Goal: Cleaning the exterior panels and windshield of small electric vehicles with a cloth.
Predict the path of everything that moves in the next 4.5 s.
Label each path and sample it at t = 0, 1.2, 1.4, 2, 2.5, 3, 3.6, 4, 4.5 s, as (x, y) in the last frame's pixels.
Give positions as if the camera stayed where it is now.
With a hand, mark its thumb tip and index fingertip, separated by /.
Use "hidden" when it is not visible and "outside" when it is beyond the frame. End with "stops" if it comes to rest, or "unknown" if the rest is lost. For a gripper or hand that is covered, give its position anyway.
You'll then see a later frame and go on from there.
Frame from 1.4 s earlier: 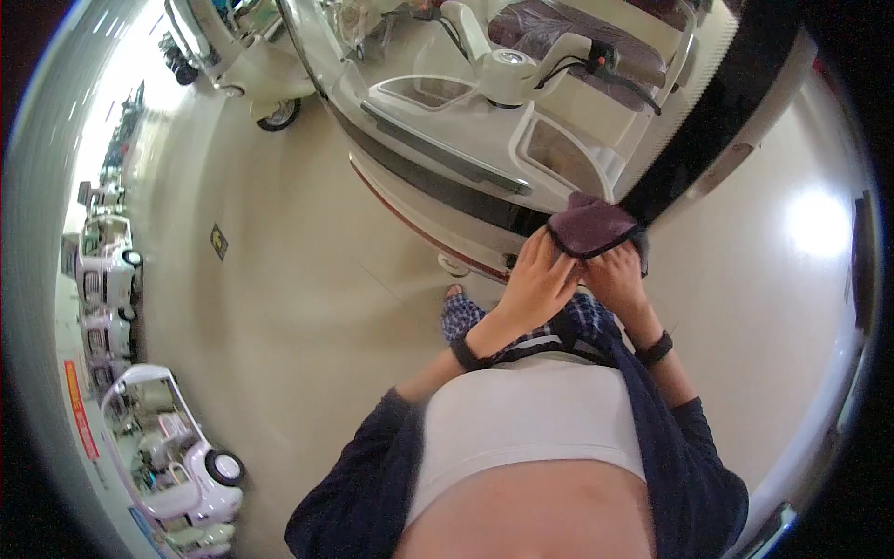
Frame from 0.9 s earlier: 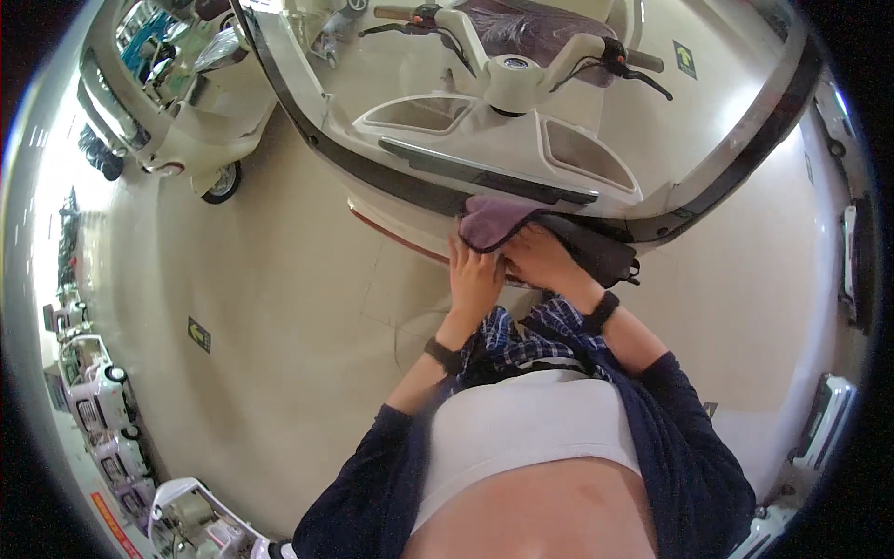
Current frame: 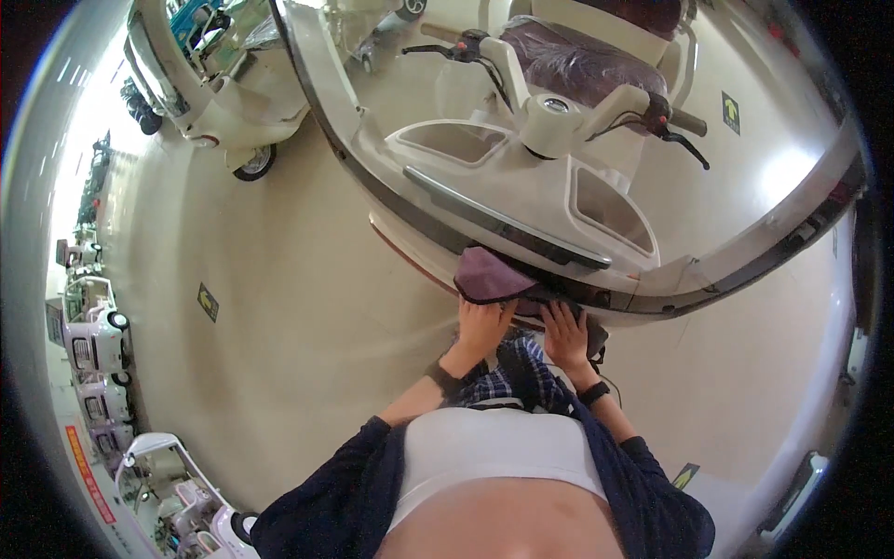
purple and gray cleaning cloth: (520, 286) (448, 188) (447, 197) (546, 273) (666, 238) (624, 282) (610, 192) (440, 189) (444, 214)
left hand: (512, 306)/(506, 287) (435, 192)/(428, 190) (429, 200)/(426, 190) (510, 282)/(523, 265) (588, 253)/(598, 232) (554, 297)/(573, 285) (508, 229)/(515, 196) (423, 216)/(403, 190) (433, 232)/(428, 210)
right hand: (547, 330)/(540, 307) (473, 237)/(448, 204) (471, 242)/(454, 212) (566, 309)/(563, 289) (682, 253)/(724, 252) (635, 296)/(665, 290) (628, 204)/(679, 183) (455, 221)/(442, 179) (465, 243)/(454, 218)

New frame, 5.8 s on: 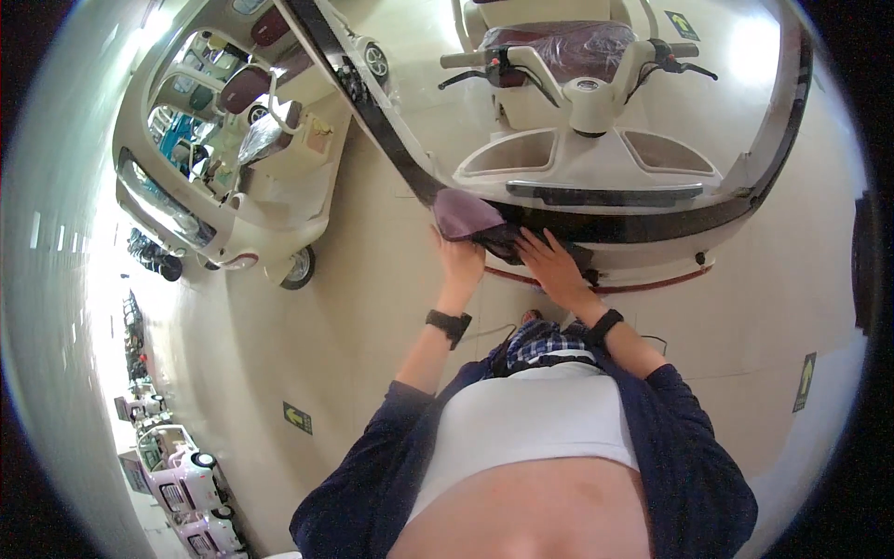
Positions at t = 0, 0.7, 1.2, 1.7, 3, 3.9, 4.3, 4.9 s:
purple and gray cleaning cloth: (492, 231) (448, 190) (472, 228) (507, 249) (514, 253) (534, 273) (518, 282) (537, 295)
left hand: (471, 240)/(471, 219) (426, 191)/(422, 164) (469, 222)/(464, 209) (481, 247)/(490, 232) (483, 256)/(484, 250) (517, 311)/(518, 295) (501, 289)/(501, 271) (523, 308)/(524, 301)
right hand: (534, 264)/(517, 244) (503, 238)/(484, 212) (491, 267)/(485, 235) (512, 281)/(506, 252) (554, 270)/(550, 251) (504, 291)/(498, 281) (534, 307)/(560, 297) (541, 306)/(552, 302)

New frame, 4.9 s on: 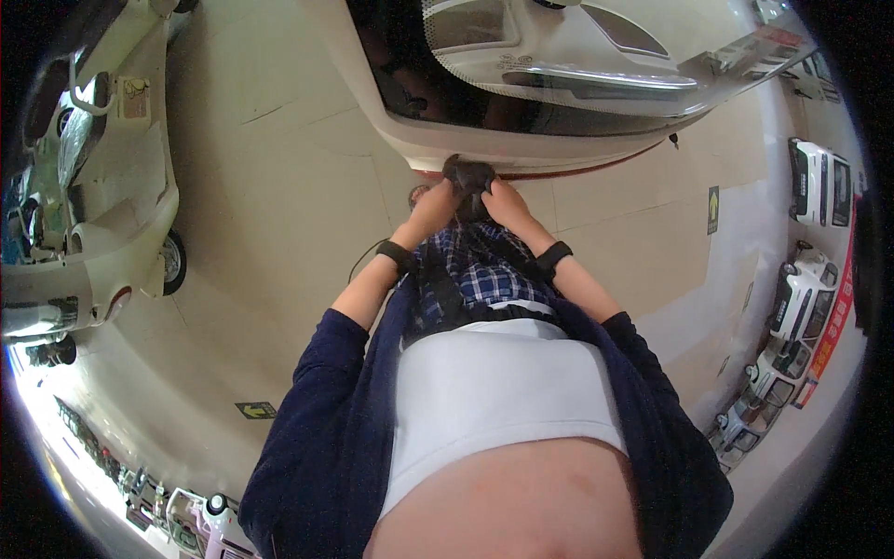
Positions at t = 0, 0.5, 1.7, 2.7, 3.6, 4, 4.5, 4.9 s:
purple and gray cleaning cloth: (469, 183) (474, 178) (502, 207) (443, 169) (466, 164) (496, 162) (520, 162) (506, 175)
left hand: (459, 201)/(455, 192) (465, 191)/(457, 189) (477, 200)/(484, 177) (441, 182)/(436, 188) (473, 200)/(469, 186) (499, 191)/(492, 189) (509, 193)/(509, 188) (504, 198)/(498, 190)
right hand: (481, 195)/(487, 186) (476, 183)/(487, 188) (518, 219)/(523, 195) (454, 186)/(470, 178) (482, 175)/(490, 168) (518, 179)/(523, 164) (537, 179)/(550, 159) (526, 189)/(528, 168)

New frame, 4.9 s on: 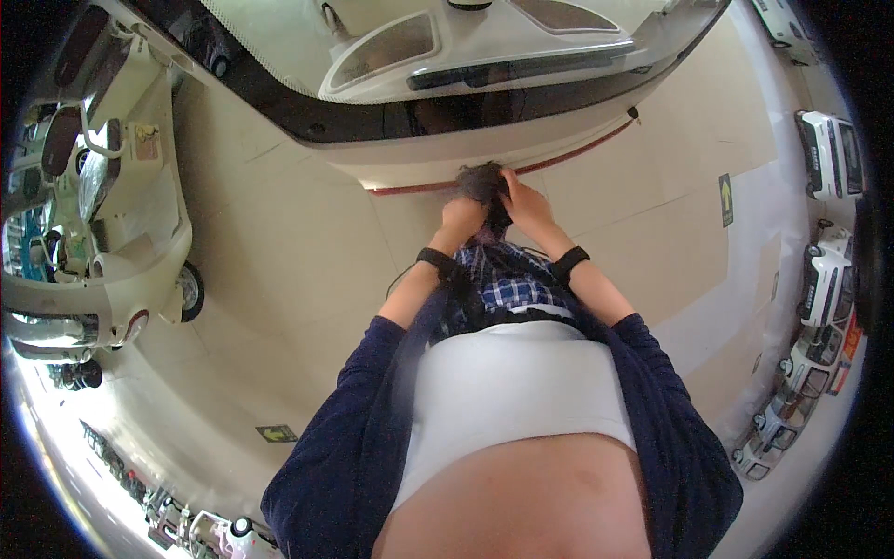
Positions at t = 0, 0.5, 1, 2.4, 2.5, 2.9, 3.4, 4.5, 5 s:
purple and gray cleaning cloth: (485, 187) (490, 151) (496, 174) (485, 155) (477, 147) (513, 176) (522, 186) (594, 33) (596, 155)
left hand: (486, 211)/(481, 203) (508, 178)/(496, 172) (506, 199)/(492, 202) (509, 182)/(493, 185) (502, 178)/(489, 181) (522, 194)/(504, 194) (532, 199)/(512, 193) (604, 77)/(595, 81) (596, 167)/(579, 170)
right hand: (505, 198)/(504, 177) (515, 166)/(518, 138) (516, 186)/(517, 165) (522, 173)/(523, 146) (512, 170)/(513, 142) (534, 186)/(535, 166) (545, 189)/(540, 174) (616, 49)/(625, 32) (607, 135)/(602, 125)

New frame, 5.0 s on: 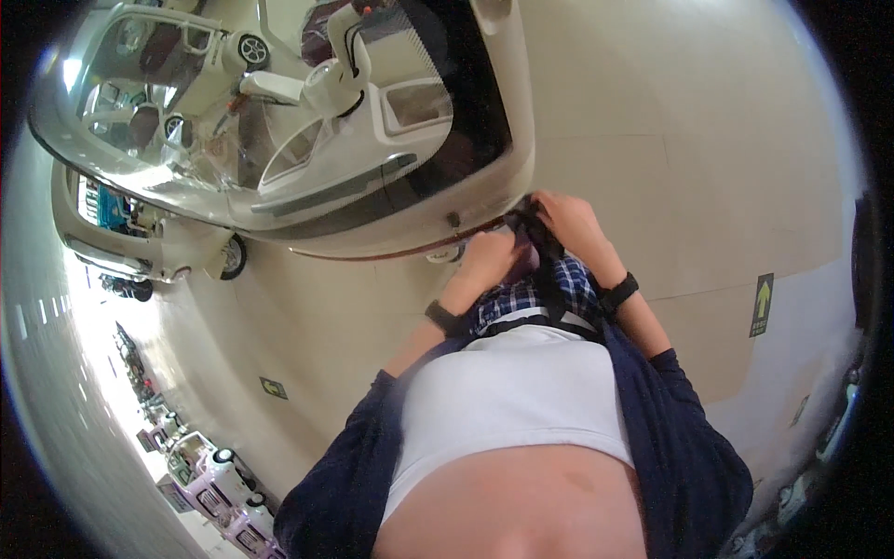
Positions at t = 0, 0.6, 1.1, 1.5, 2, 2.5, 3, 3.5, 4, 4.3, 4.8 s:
purple and gray cleaning cloth: (525, 238) (529, 218) (525, 226) (523, 204) (521, 174) (505, 186) (454, 209) (546, 153) (451, 209) (413, 214) (400, 212)
left hand: (523, 250)/(508, 249) (481, 233)/(474, 229) (483, 247)/(475, 235) (471, 238)/(462, 226) (511, 209)/(510, 189) (488, 224)/(487, 206) (436, 240)/(429, 227) (543, 204)/(544, 178) (446, 246)/(426, 219) (392, 240)/(367, 218) (365, 238)/(345, 216)
right hand: (542, 217)/(539, 205) (595, 189)/(593, 171) (570, 209)/(575, 191) (580, 201)/(569, 179) (540, 192)/(529, 154) (524, 219)/(510, 181) (462, 239)/(438, 211) (555, 187)/(542, 156) (488, 236)/(464, 203) (437, 239)/(401, 212) (412, 240)/(379, 209)

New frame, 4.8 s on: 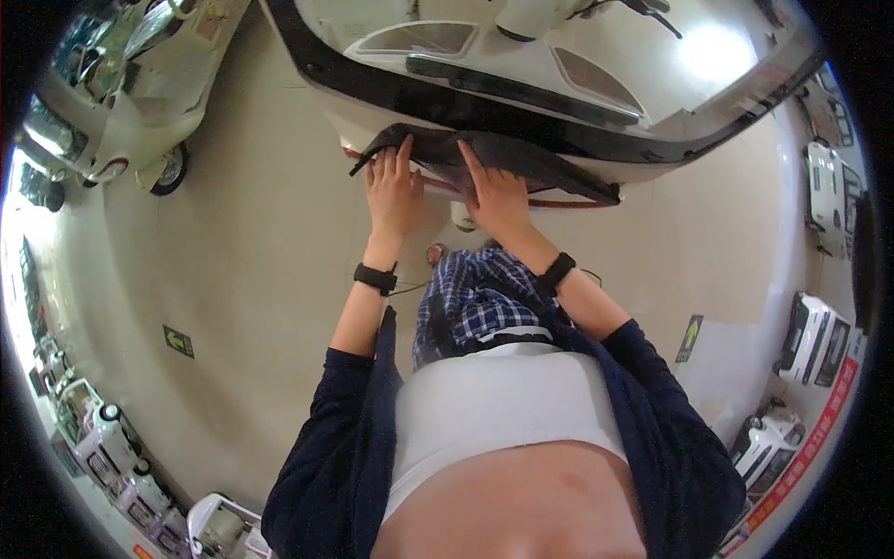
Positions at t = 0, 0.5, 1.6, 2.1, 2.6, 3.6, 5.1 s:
purple and gray cleaning cloth: (482, 159) (546, 177) (545, 194) (409, 155) (449, 142) (549, 93) (539, 128)
left hand: (417, 175)/(409, 139) (501, 193)/(513, 164) (485, 203)/(493, 190) (374, 169)/(365, 140) (430, 155)/(424, 108) (527, 103)/(553, 63) (510, 135)/(525, 98)
right hand: (477, 194)/(465, 147) (578, 202)/(580, 170) (557, 239)/(578, 200) (446, 201)/(422, 160) (469, 176)/(455, 149) (531, 117)/(544, 83) (530, 152)/(540, 117)

